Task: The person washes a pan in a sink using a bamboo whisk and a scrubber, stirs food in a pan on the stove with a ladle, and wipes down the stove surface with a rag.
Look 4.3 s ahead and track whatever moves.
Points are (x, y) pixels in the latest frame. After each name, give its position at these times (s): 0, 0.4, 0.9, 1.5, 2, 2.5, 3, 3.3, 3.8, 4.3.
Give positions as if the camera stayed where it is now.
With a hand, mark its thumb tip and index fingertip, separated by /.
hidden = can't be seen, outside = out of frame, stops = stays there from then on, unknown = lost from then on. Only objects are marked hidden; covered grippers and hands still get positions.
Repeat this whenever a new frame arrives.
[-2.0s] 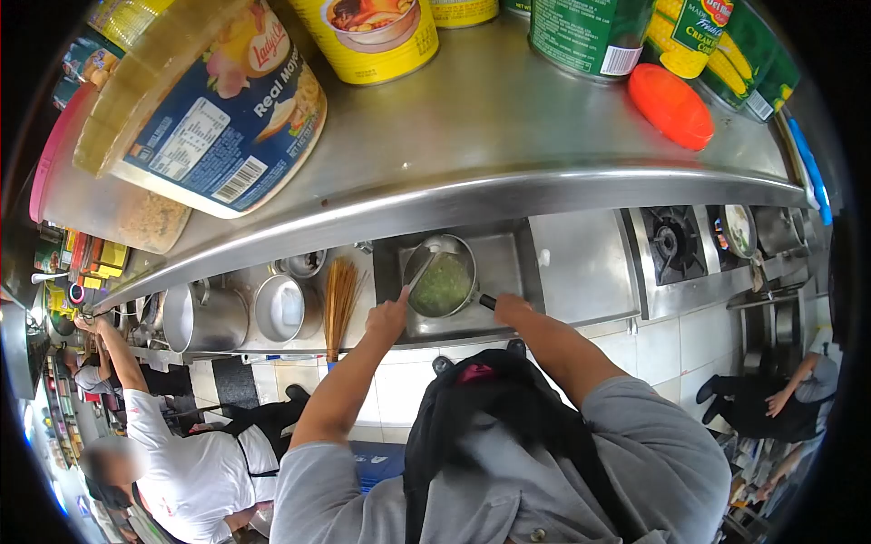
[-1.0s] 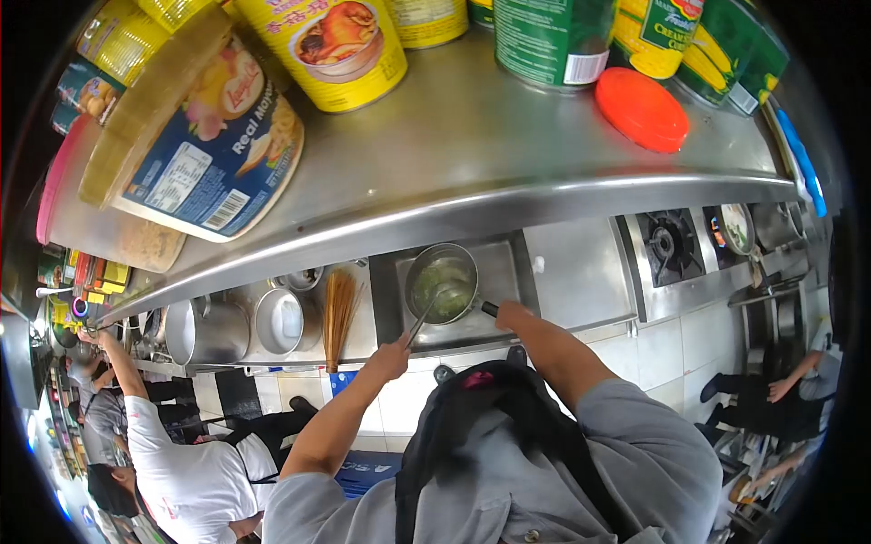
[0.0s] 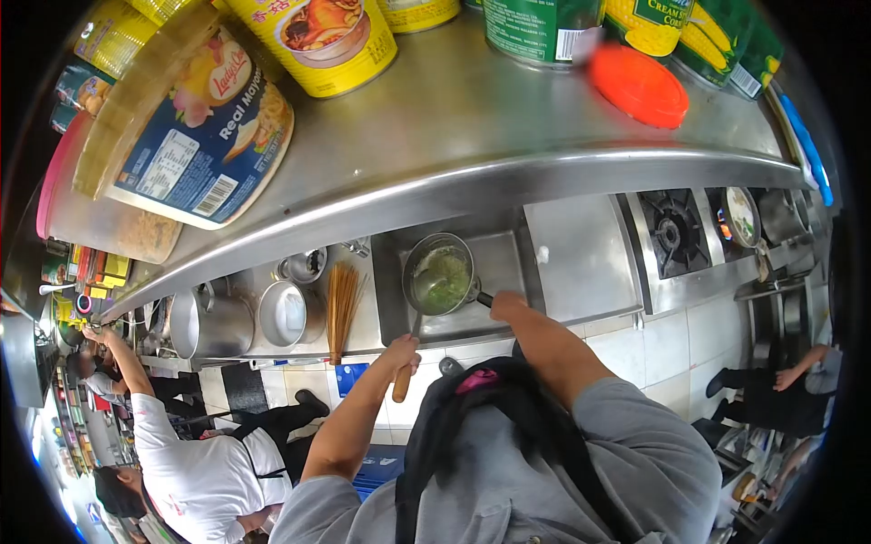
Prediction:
steel ladle with wooden handle: (416, 326) (440, 311) (434, 285) (400, 265) (443, 329) (437, 345) (433, 332) (431, 337) (432, 334) (441, 312)
bamboo whisk brush: (340, 310) (340, 310) hidden hidden hidden (407, 293) (412, 297) (405, 290) (395, 283) (427, 303)
left hand: (417, 335)/(417, 340) (442, 306)/(449, 313) (383, 241)/(389, 235) (445, 277)/(451, 266) (463, 308)/(469, 292) (397, 306)/(403, 291) (410, 311)/(412, 288) (413, 306)/(415, 285) (408, 301)/(403, 279) (417, 308)/(423, 299)
right hand: (498, 310)/(501, 305) (466, 297)/(473, 291) (412, 277)/(414, 287) (400, 254)/(398, 255) (432, 331)/(434, 333) (435, 350)/(444, 356) (432, 342)/(444, 348) (429, 342)/(436, 346) (427, 349)/(437, 353) (440, 315)/(444, 322)

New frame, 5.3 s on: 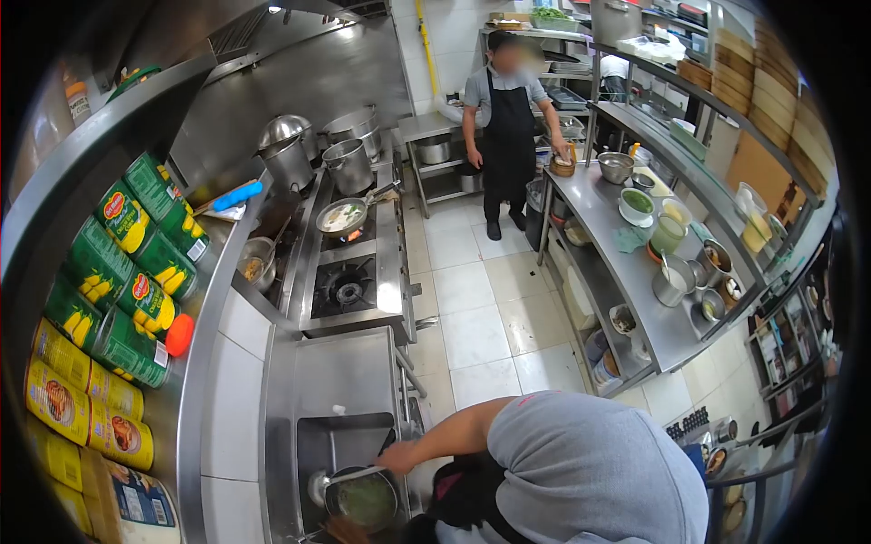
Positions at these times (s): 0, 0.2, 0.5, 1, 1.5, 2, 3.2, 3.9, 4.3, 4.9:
steel ladle with wooden handle: (357, 473) (361, 474) (364, 493) (365, 490) (362, 479) (350, 484) (362, 484) (374, 482) (364, 477) (367, 467)
bamboo whisk brush: (347, 532) (321, 531) (333, 525) (334, 525) (335, 536) (322, 543) outside outside outside outside
left hand: (363, 528)/(353, 524) outside (355, 534)/(350, 534) (349, 537)/(345, 534) outside/(347, 542) outside outside outside outside outside
right hand: (392, 468)/(381, 465) (388, 464)/(382, 459) (384, 483)/(392, 474) (385, 478)/(393, 470) (392, 468)/(392, 461) (371, 469)/(369, 459) (376, 462)/(369, 453) (395, 466)/(400, 455) (393, 470)/(407, 457) (399, 467)/(409, 455)

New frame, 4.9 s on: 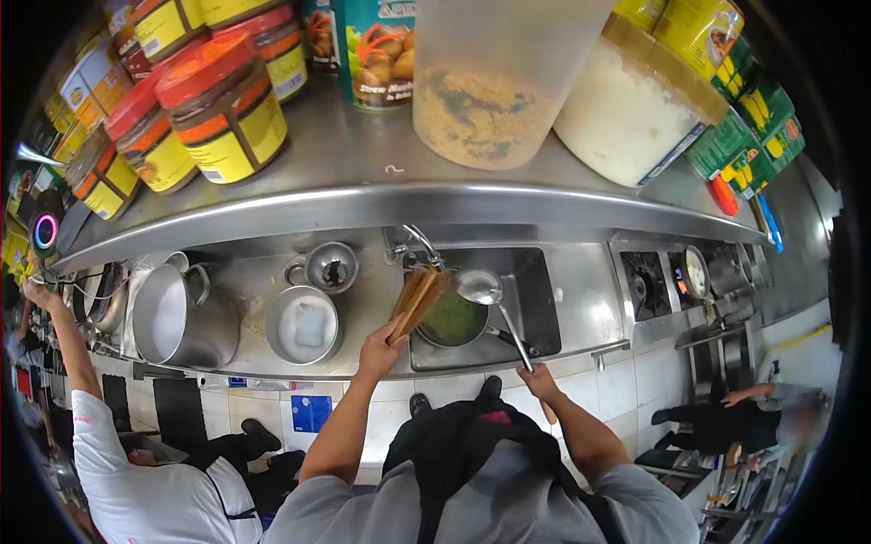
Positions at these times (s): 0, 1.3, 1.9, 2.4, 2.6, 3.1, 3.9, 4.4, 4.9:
steel ladle with wooden handle: (512, 330) (502, 341) (501, 334) (499, 332) (495, 335) (478, 345) (501, 336) (635, 305) (646, 284)
bamboo whisk brush: (415, 302) (419, 307) (417, 309) (422, 322) (403, 313) (448, 311) (432, 301) (436, 332) (459, 328)
left hand: (406, 334)/(401, 311) (416, 341)/(418, 337) (411, 337)/(410, 325) (407, 346)/(404, 328) (396, 337)/(390, 326) (435, 332)/(435, 313) (429, 322)/(424, 304) (432, 357)/(424, 357) (454, 352)/(450, 357)
right hand: (516, 366)/(526, 375) (506, 379)/(513, 386) (507, 372)/(516, 382) (505, 371)/(515, 381) (509, 350)/(511, 364) (495, 352)/(499, 370) (502, 363)/(506, 370) (640, 344)/(644, 338) (651, 312)/(653, 307)

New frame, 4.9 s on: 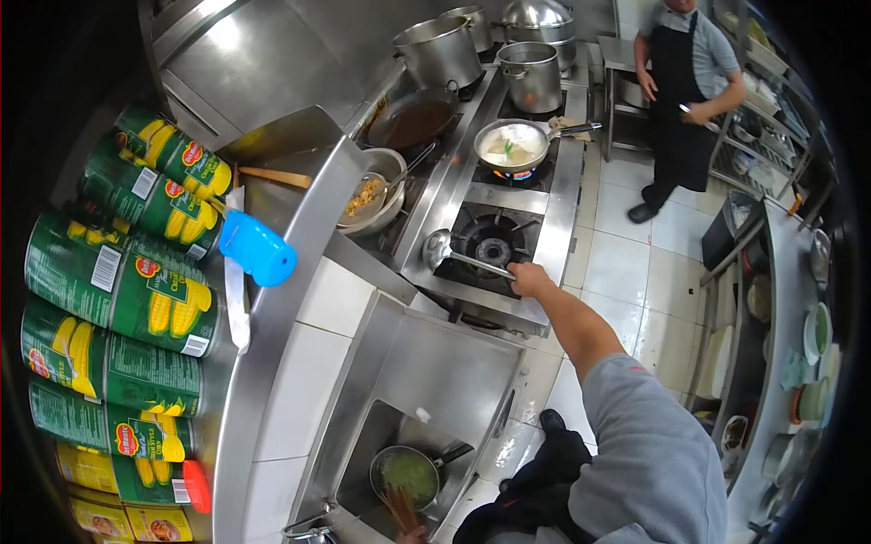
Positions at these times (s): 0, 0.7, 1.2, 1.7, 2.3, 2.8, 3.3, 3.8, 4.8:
black-handled frying pan: (406, 479) (406, 479) (404, 479) (396, 494) (404, 506) (402, 511) (403, 505) (368, 478) outside
steel ladle with wooden handle: (479, 264) (488, 285) stops
bamboo whisk brush: (403, 510) (369, 534) (388, 534) (378, 526) (386, 528) (391, 515) (374, 527) (341, 526) outside
left hand: (419, 525)/(421, 529) (389, 522)/(381, 518) (410, 520)/(410, 517) (402, 514)/(403, 511) (419, 515)/(417, 510) (416, 501)/(413, 498) (387, 512)/(398, 513) (347, 500)/(356, 501) outside/(358, 539)
right hand: (515, 279)/(512, 270) (359, 509)/(358, 504) (444, 470)/(447, 450) (426, 479)/(445, 470) (429, 488)/(445, 477) (425, 495)/(442, 485) (440, 489)/(444, 485) (450, 485)/(437, 474) outside

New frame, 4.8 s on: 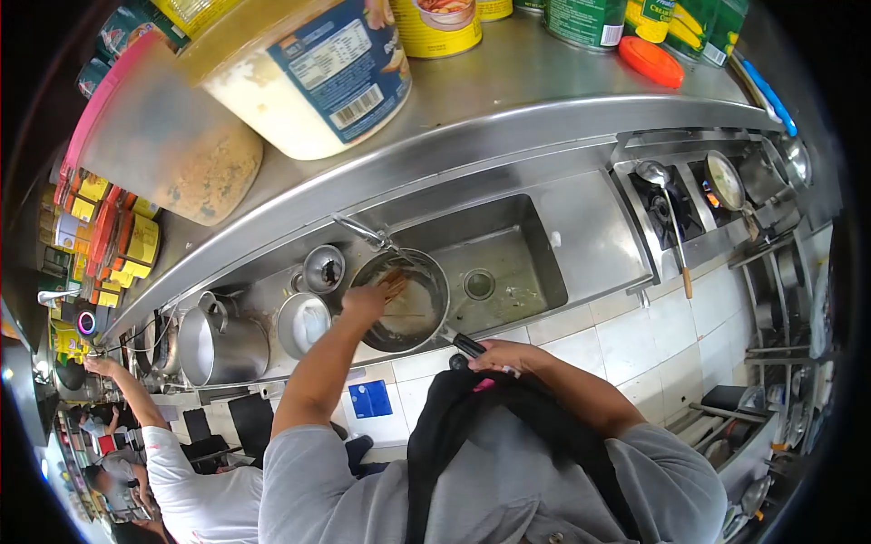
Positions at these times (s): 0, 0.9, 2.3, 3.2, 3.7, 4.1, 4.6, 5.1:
black-handled frying pan: (399, 301) (385, 299) (453, 253) (500, 245) (495, 256) (507, 251) (525, 250) (528, 246)
bamboo whisk brush: (386, 288) (386, 293) (367, 302) stops
round steel scrubber: hidden hidden hidden hidden (409, 291) (503, 230) (507, 215) (506, 211)
left hand: (386, 305)/(396, 286) (378, 326)/(383, 302) (381, 324)/(368, 301) (292, 264)/(291, 261) (398, 279)/(396, 271) (504, 226)/(490, 214) (516, 218)/(502, 203) (517, 236)/(513, 214)
right hand: (470, 363)/(475, 357) (449, 330)/(484, 349) (524, 336)/(528, 329) (533, 353)/(544, 350) (540, 356)/(545, 354) (560, 366)/(568, 363) (575, 366)/(583, 362) (574, 364)/(582, 358)

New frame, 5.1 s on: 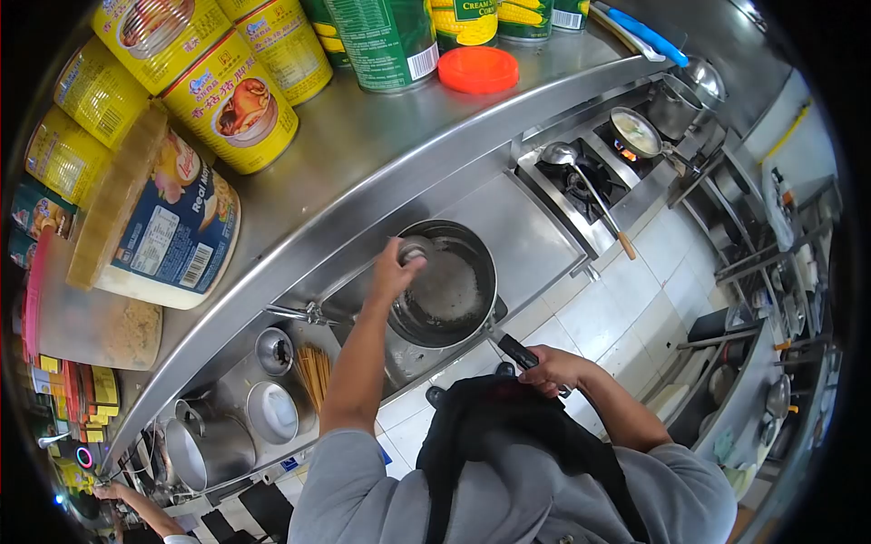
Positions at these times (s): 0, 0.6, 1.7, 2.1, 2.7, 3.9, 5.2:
black-handled frying pan: (440, 283) (435, 285) (432, 269) (429, 276) (437, 262) (432, 279) (430, 284)
round steel scrubber: (414, 253) (427, 296) (423, 282) (447, 294) (411, 280) (420, 303) (409, 283)
left hand: (432, 272)/(423, 251) (426, 298)/(429, 274) (426, 289)/(428, 264) (447, 300)/(449, 274) (428, 282)/(414, 257) (434, 303)/(420, 284) (387, 259)/(378, 260)
right hand: (522, 377)/(528, 369) (520, 381)/(526, 370) (517, 370)/(524, 359) (510, 368)/(516, 359) (506, 364)/(513, 358) (503, 376)/(509, 370) (494, 371)/(497, 365)

